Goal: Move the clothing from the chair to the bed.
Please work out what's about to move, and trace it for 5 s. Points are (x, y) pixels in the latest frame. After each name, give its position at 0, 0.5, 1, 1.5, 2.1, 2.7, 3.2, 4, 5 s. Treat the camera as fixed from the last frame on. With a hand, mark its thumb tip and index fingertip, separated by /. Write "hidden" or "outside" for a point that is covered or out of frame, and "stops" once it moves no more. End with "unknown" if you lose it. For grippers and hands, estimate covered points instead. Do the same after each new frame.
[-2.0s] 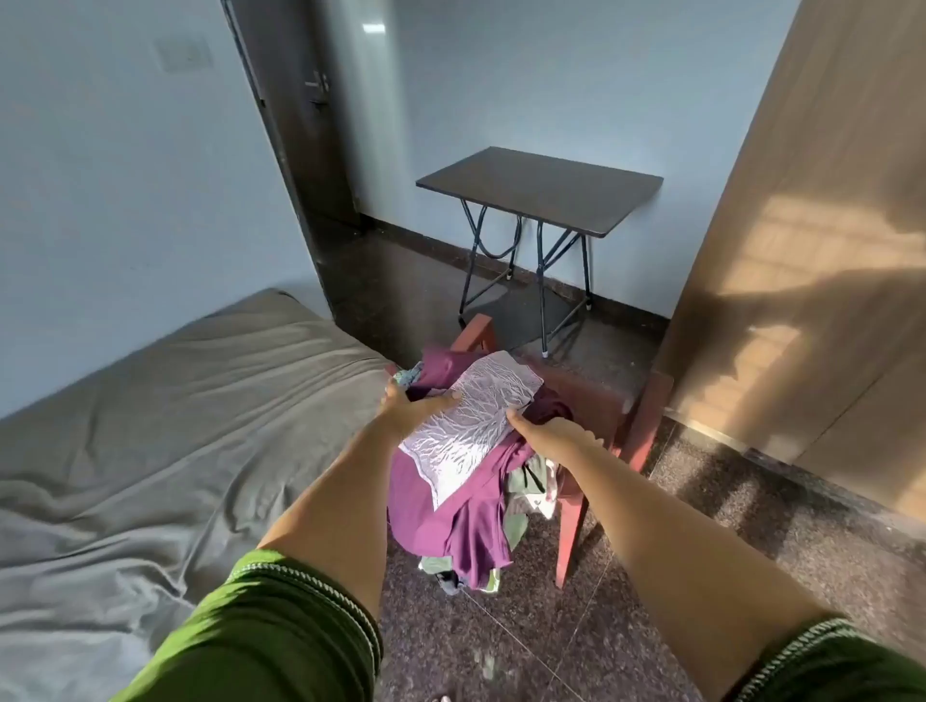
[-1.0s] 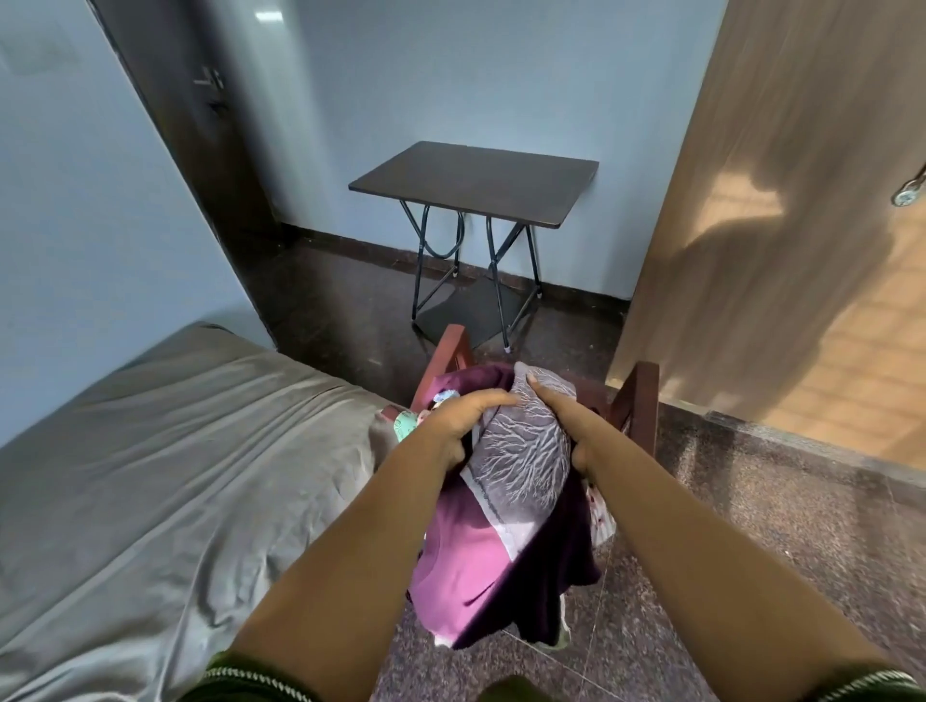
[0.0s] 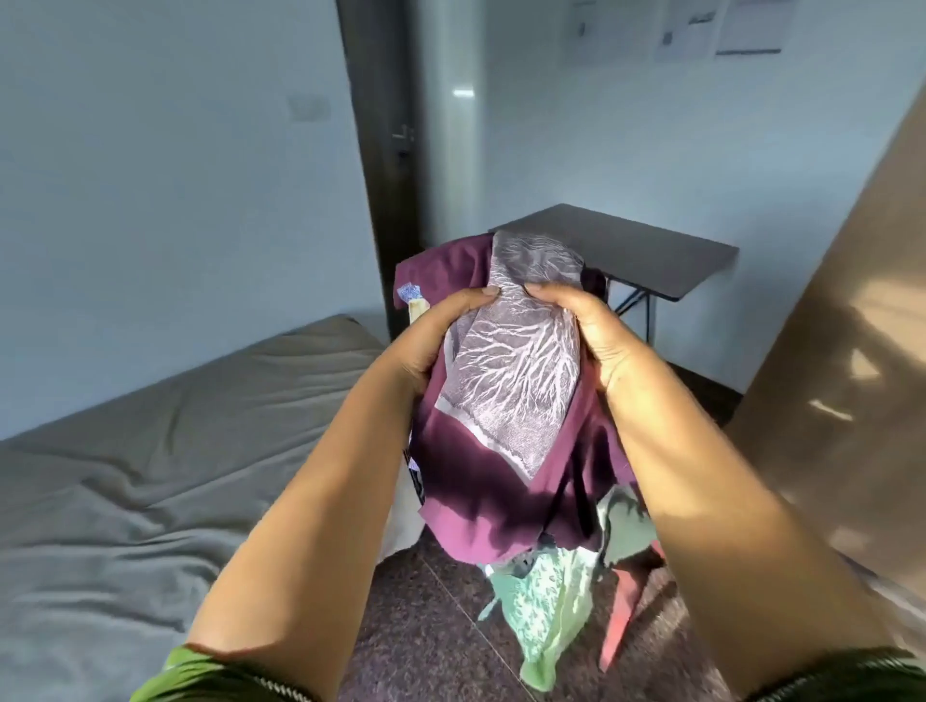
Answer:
purple clothes bundle: (506, 405) (314, 424) (235, 388) (270, 338) (308, 396) (311, 415) stops
green floral garment: (543, 601) (543, 601) (543, 601) (543, 601) (543, 601) (543, 601) (490, 454) (484, 474) (233, 327)
plain pale green garment: hidden hidden hidden hidden hidden (560, 471) (543, 537) (535, 593) (325, 384)
left hand: (503, 304)/(517, 313) (268, 314)/(293, 319) (213, 339)/(228, 341) (250, 300)/(262, 313) (285, 387)/(257, 379) (423, 370)/(419, 386) (551, 443)/(483, 403) (556, 450)/(555, 445) (252, 278)/(219, 278)
right hand: (523, 295)/(503, 297) (291, 292)/(279, 312) (224, 321)/(227, 333) (250, 285)/(261, 298) (321, 383)/(336, 363) (432, 363)/(438, 372) (578, 453)/(685, 507) (569, 429)/(565, 454) (262, 276)/(268, 287)

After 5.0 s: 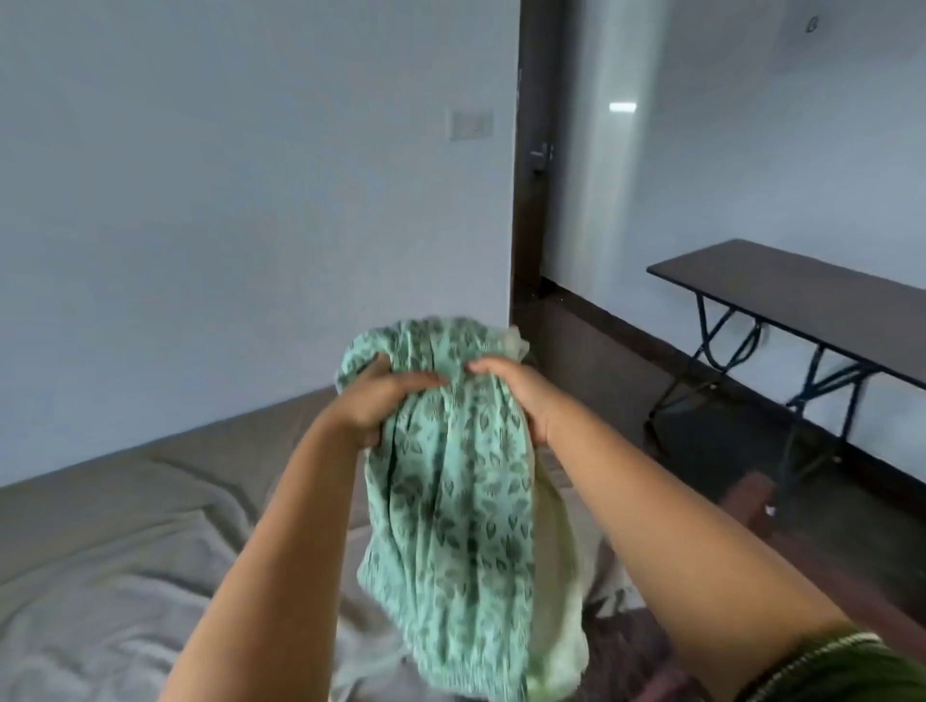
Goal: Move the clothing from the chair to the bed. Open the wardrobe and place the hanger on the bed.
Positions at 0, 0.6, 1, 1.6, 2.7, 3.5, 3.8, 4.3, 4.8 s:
green floral garment: (451, 499) (406, 363) (420, 426) (430, 428) hidden hidden hidden hidden hidden
plain pale green garment: (557, 579) (469, 427) (469, 462) (478, 447) hidden hidden hidden hidden hidden
left hand: (451, 377)/(391, 351) (418, 349)/(391, 355) (433, 464)/(395, 437) (568, 442)/(556, 456) unknown
right hand: (459, 367)/(456, 377) (425, 341)/(430, 350) (479, 458)/(500, 444) (602, 440)/(609, 457) unknown

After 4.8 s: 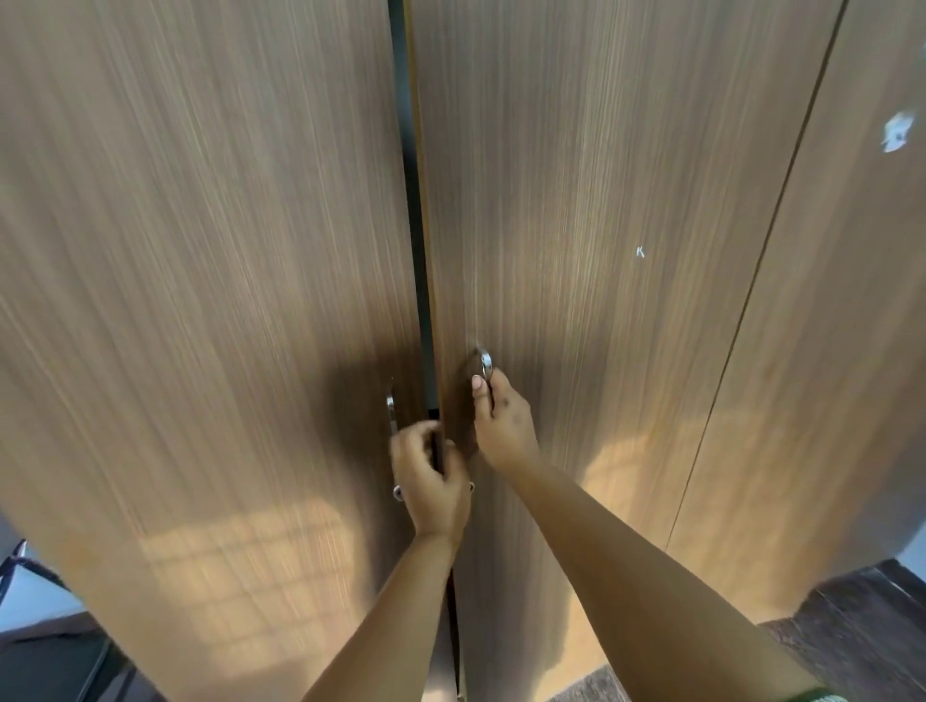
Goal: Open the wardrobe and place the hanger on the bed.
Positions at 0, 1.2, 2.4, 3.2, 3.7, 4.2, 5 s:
wooden wardrobe door: (593, 333) (874, 427) (693, 582) stops
wooden wardrobe door with padlock: (231, 333) (231, 333) (231, 333) (185, 353) (208, 463) outside hidden
left hand: (454, 444)/(443, 421) outside (511, 494)/(517, 499) (391, 405)/(408, 427) (369, 489)/(391, 516) outside unknown
right hand: (478, 381)/(474, 399) outside (606, 505)/(619, 436) (404, 378)/(418, 375) (395, 453)/(420, 446) outside/(295, 694) unknown

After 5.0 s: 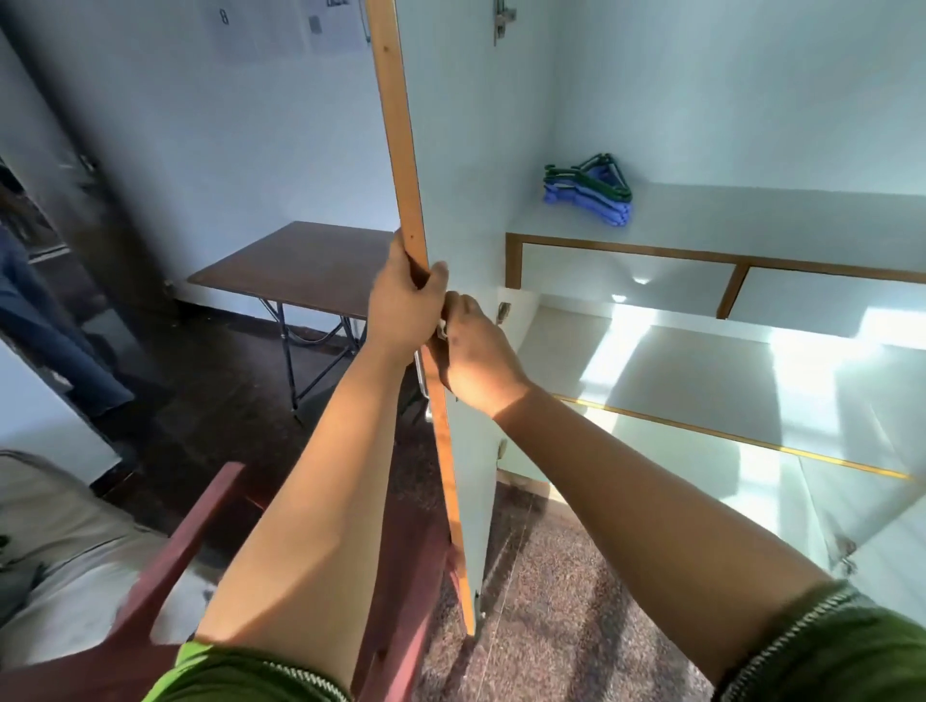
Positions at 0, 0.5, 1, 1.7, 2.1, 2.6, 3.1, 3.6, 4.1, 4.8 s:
wooden wardrobe door with padlock: (449, 290) (415, 262) (405, 271) (371, 230) stops
left hand: (440, 264)/(427, 255) (334, 279)/(320, 273) (321, 297)/(305, 291) (521, 321)/(501, 278) (624, 251)/(603, 229) (609, 198)/(611, 213) (619, 184)/(612, 197) (609, 178)/(608, 185) (591, 187)/(586, 192) (596, 199)/(569, 212)
right hand: (426, 334)/(438, 312) (354, 334)/(351, 300) (355, 345)/(333, 302) (553, 313)/(564, 293) (644, 257)/(658, 245) (654, 207)/(665, 204) (610, 187)/(614, 199) (602, 195)/(598, 197) (623, 153)/(619, 166) (612, 175)/(620, 169)

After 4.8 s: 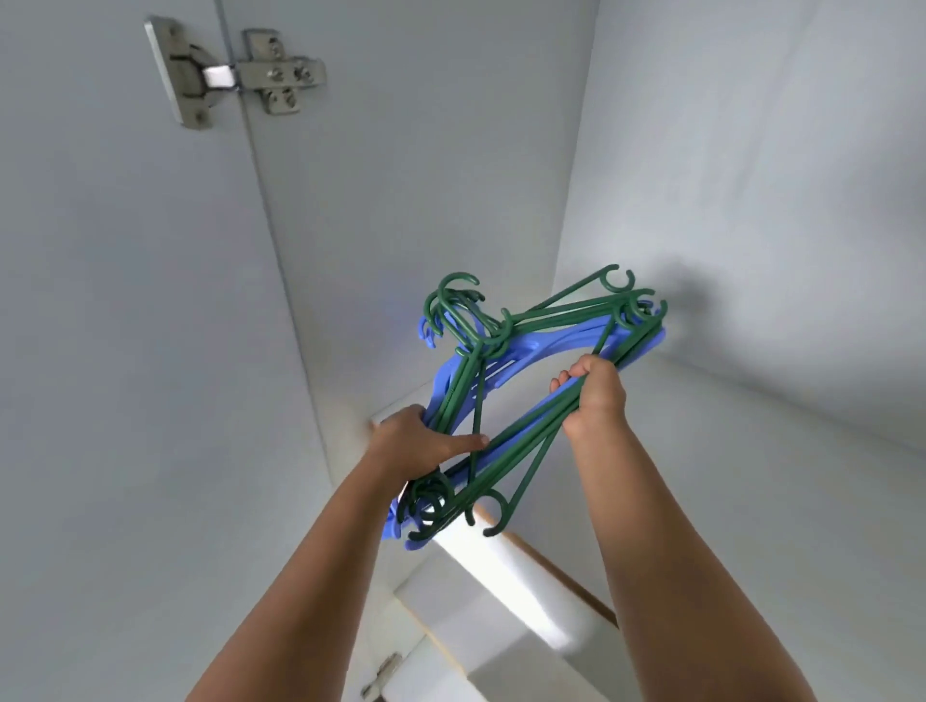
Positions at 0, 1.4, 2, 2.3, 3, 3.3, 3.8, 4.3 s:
bunch of green and blue hangers: (514, 391) hidden hidden hidden hidden outside outside outside

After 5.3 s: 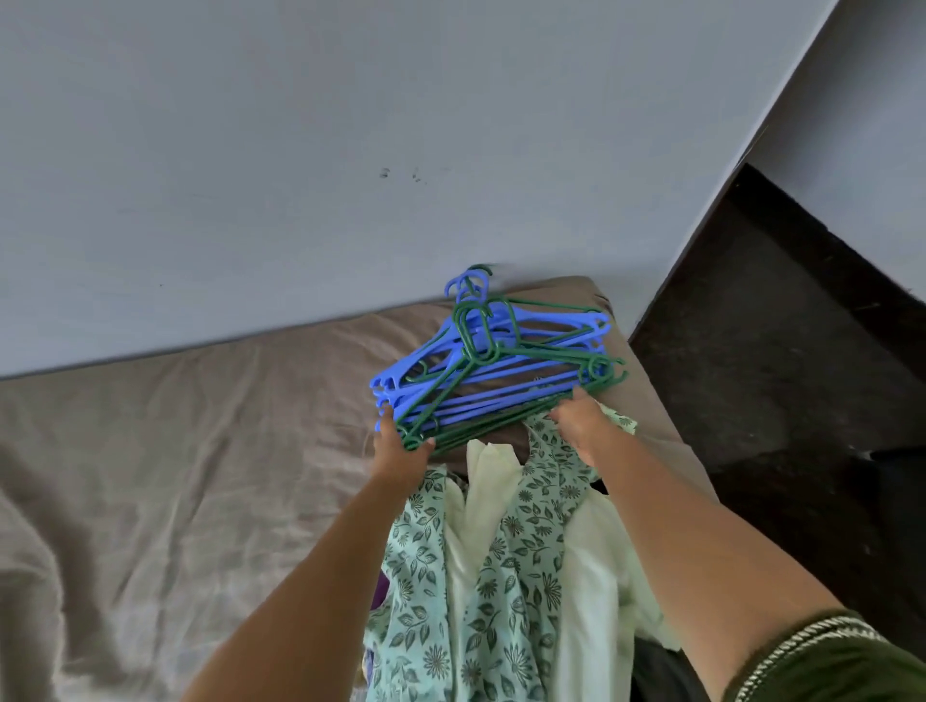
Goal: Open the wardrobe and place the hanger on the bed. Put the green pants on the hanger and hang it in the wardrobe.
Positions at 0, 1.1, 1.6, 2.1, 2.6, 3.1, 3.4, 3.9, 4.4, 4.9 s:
green floral garment: (477, 579) (477, 579) (477, 579) (477, 579) (477, 579) (477, 579) (479, 596) (454, 585) (313, 567) (215, 540)
bunch of green and blue hangers: (492, 365) (500, 683) stops
left hand: (436, 444)/(399, 404) outside unknown
right hand: (556, 417)/(569, 389) outside outside outside outside outside outside outside unknown

